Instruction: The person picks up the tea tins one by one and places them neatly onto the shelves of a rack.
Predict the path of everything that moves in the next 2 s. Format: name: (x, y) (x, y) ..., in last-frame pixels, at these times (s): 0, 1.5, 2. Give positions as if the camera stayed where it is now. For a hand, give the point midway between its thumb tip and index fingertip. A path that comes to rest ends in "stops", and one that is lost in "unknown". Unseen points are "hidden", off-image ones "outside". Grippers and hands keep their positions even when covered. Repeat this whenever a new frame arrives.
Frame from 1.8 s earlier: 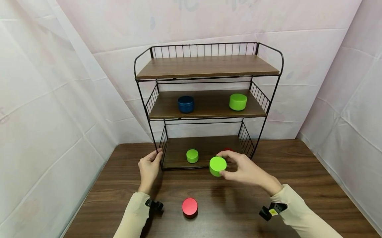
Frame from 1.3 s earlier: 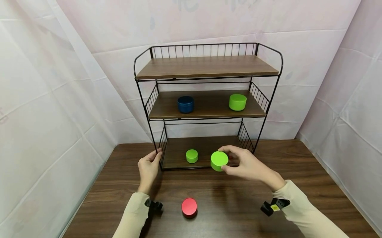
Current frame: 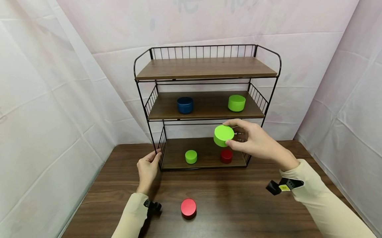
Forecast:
large green tea tin: (224, 136) (226, 108) (234, 92)
right hand: (220, 135) (222, 106) (230, 91)

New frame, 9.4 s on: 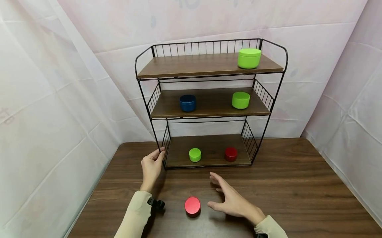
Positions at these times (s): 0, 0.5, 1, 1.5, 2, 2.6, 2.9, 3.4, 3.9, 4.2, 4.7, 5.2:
large red tea tin: (193, 206) (193, 206) (193, 206) (193, 206) (193, 207) (193, 206) (192, 206) (191, 202) (186, 194) (182, 188) (181, 176) (180, 162)
right hand: (203, 188) (196, 192) (192, 200) (188, 205) (186, 208) (186, 209) (186, 208) (184, 203) (180, 195) (177, 188) (176, 176) (174, 160)

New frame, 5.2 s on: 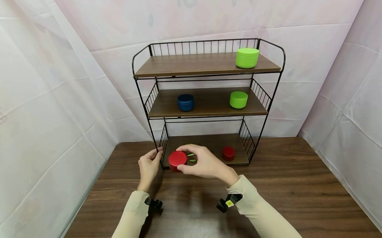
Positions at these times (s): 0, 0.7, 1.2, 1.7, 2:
large red tea tin: (178, 161) (177, 142) (176, 132) (175, 122) (172, 113)
right hand: (172, 160) (171, 140) (171, 130) (169, 119) (166, 110)

